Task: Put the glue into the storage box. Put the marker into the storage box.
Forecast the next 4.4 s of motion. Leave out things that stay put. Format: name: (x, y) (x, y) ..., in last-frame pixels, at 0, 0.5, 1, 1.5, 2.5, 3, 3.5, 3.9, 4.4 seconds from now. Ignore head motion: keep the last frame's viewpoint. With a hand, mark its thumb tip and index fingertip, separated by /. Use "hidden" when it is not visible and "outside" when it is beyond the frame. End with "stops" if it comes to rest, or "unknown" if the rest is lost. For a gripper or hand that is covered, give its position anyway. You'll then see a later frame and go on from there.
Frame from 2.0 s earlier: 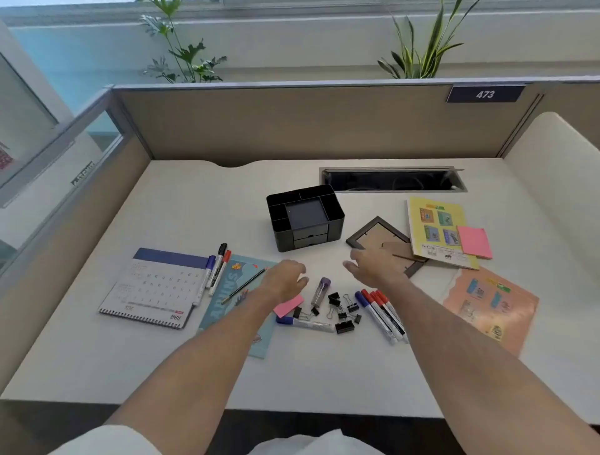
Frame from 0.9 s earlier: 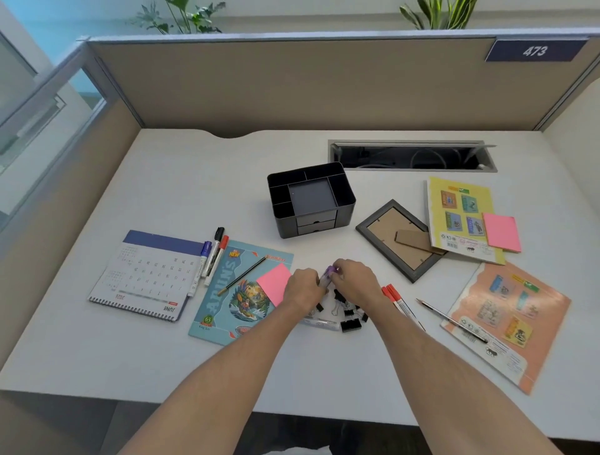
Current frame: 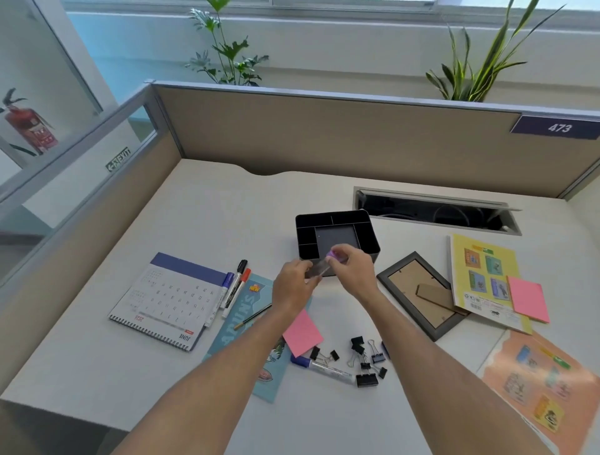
glue bottle with purple cap: (321, 265) (319, 245) (311, 258) stops
blue-capped marker: (323, 370) (323, 370) (323, 370) (323, 370) (323, 370) (315, 367) (320, 338) (355, 272) (382, 226)
left hand: (320, 275)/(312, 266) (309, 266)/(291, 243) (305, 285)/(286, 260) (307, 304)/(294, 278) (307, 351)/(305, 330) (298, 365)/(303, 351) (306, 333)/(314, 327) (308, 291)/(306, 268) (297, 265)/(290, 249)
right hand: (328, 258)/(330, 253) (317, 244)/(319, 239) (314, 253)/(312, 243) (349, 269)/(345, 258) (333, 372)/(332, 360) (326, 390)/(324, 381) (317, 339)/(317, 327) (350, 272)/(349, 257) (386, 221)/(394, 206)

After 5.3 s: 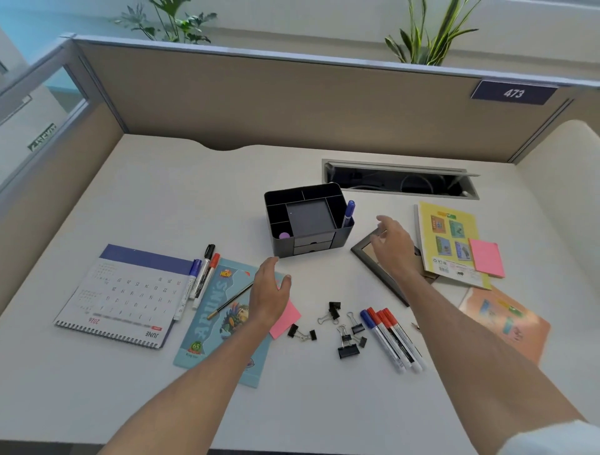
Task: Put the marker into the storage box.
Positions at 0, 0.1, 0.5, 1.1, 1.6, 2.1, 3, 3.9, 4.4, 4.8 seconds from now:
red-capped marker: (397, 341) (397, 341) (397, 341) (397, 332) (394, 330) (386, 278) (350, 207) (331, 213) stops
red-capped marker: (404, 338) (404, 338) (404, 338) (403, 330) (401, 327) (397, 280) (359, 211) (365, 197) (336, 210) (337, 213)
left hand: (286, 275)/(276, 257) (291, 279)/(281, 261) (318, 304)/(314, 284) (342, 331)/(340, 308) (331, 323)/(329, 301) (331, 297)/(330, 276) (308, 281)/(308, 264) (311, 278)/(312, 262) (288, 281)/(289, 267) (288, 283)/(290, 269)
right hand: (375, 235)/(377, 218) (385, 249)/(385, 235) (391, 314)/(398, 304) (387, 340)/(397, 325) (390, 322)/(393, 325) (382, 267)/(385, 275) (352, 199)/(352, 202) (366, 176)/(361, 192) (336, 189)/(340, 189) (353, 204)/(351, 206)

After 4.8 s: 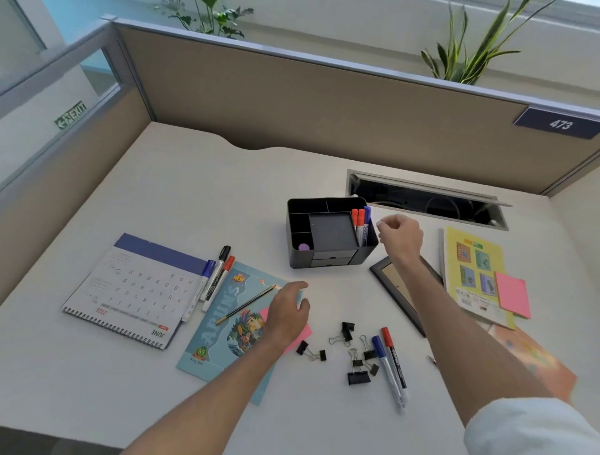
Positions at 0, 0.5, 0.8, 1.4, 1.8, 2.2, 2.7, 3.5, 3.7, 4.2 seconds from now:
blue-capped marker: (389, 373) (389, 373) (389, 371) (377, 341) (377, 304) (363, 233) (365, 226) (356, 226) stops
red-capped marker with black label: (396, 363) (396, 363) (394, 360) (385, 336) (387, 297) (396, 242) (399, 230) (383, 212) (370, 221) (365, 226)
left hand: (303, 298)/(307, 283) (334, 325)/(338, 309) (342, 333)/(346, 316) (371, 335)/(368, 317) (378, 282)/(379, 276) (370, 218)/(368, 211) (373, 208)/(371, 199) (325, 215)/(330, 202) (293, 216)/(299, 203) (227, 247)/(228, 231)
right hand: (381, 224)/(378, 225) (378, 355)/(396, 332) (382, 358)/(390, 342) (371, 324)/(374, 318) (373, 284)/(369, 288) (390, 231)/(390, 227) (395, 216)/(397, 212) (381, 201)/(383, 196) (368, 213)/(371, 207) (365, 217)/(375, 203)

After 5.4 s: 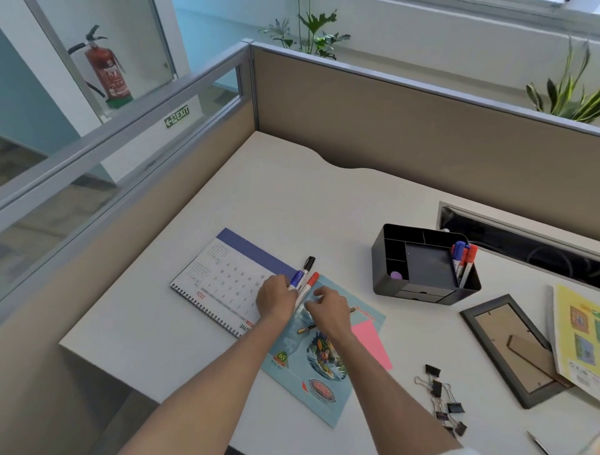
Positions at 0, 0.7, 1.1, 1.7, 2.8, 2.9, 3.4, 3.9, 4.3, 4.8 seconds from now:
blue-capped marker: (286, 292) (281, 283) (297, 279) (457, 256) (465, 265) (465, 265) (465, 265) (465, 265) (465, 265) hidden
black-capped marker: (299, 278) (299, 278) (299, 278) (299, 278) (302, 278) (301, 277) (305, 277) (308, 282) (329, 267) (398, 252)
red-capped marker: (304, 294) (304, 294) (304, 294) (304, 294) (304, 294) (304, 294) (304, 294) (314, 286) (337, 272) (416, 252)
left hand: (294, 288)/(289, 288) (287, 278)/(286, 282) (302, 275)/(304, 277) (438, 261)/(432, 248) (303, 285)/(301, 278) (302, 285)/(302, 280) (305, 285)/(301, 283) (307, 290)/(306, 289) (333, 267)/(336, 269) (404, 251)/(397, 248)
right hand: (308, 304)/(311, 298) (303, 289)/(309, 286) (306, 279)/(307, 272) (467, 234)/(472, 226) (474, 250)/(489, 242) (477, 242)/(492, 235) (361, 264)/(356, 252) (332, 295)/(327, 282) (334, 267)/(335, 253) (433, 242)/(440, 221)

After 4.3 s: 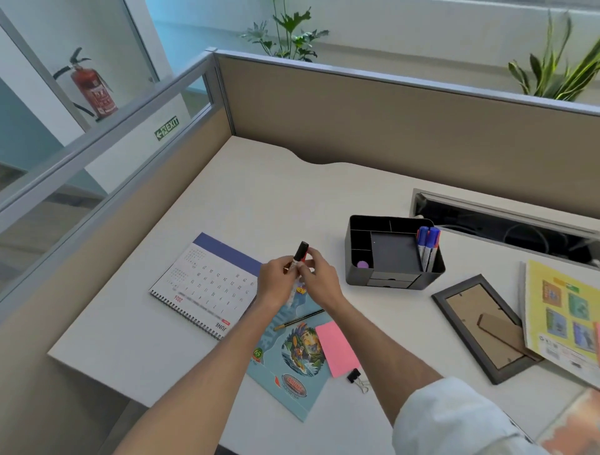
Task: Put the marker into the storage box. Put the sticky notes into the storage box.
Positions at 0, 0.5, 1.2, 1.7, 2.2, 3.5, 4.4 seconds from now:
black-capped marker: (294, 262) (352, 242) (428, 240) (434, 237) (424, 246) hidden (428, 260)
red-capped marker: (306, 266) (379, 241) (450, 245) (437, 251) (436, 258) stops
left hand: (298, 262)/(302, 263) (360, 240)/(355, 238) (432, 240)/(427, 229) (438, 236)/(436, 230) (427, 253)/(417, 226) (424, 252)/(429, 237) (318, 275)/(319, 263)
right hand: (299, 262)/(301, 248) (386, 229)/(392, 208) (457, 237)/(463, 218) (444, 247)/(446, 224) (454, 243)/(443, 216) (427, 261)/(427, 229) (388, 278)/(383, 252)

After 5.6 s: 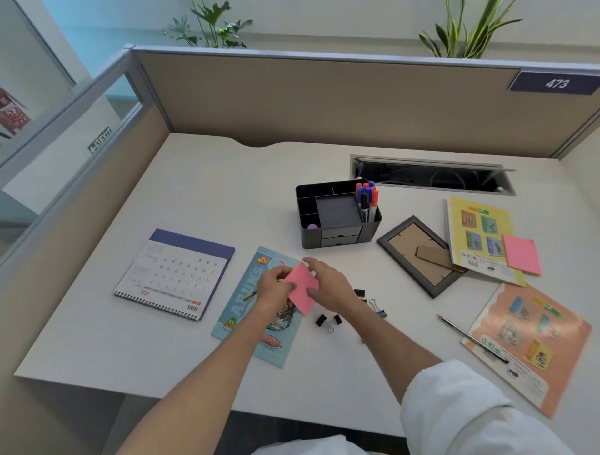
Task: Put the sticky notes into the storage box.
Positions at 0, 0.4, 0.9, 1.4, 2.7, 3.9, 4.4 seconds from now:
pink sticky note pad: (301, 287) (313, 278) (348, 270) (383, 261) (425, 237) (361, 219) (335, 198)
pink sticky note pad: (521, 254) (521, 254) (521, 254) (521, 254) (519, 238) (364, 216) (335, 196)
left hand: (293, 286)/(296, 274) (301, 276)/(298, 265) (334, 278)/(335, 266) (369, 266)/(370, 253) (412, 241)/(415, 232) (355, 214)/(358, 213) (319, 188)/(325, 169)
right hand: (309, 288)/(305, 258) (322, 267)/(316, 263) (363, 262)/(360, 257) (442, 257)/(440, 252) (515, 245)/(516, 250) (373, 238)/(367, 217) (345, 190)/(341, 188)

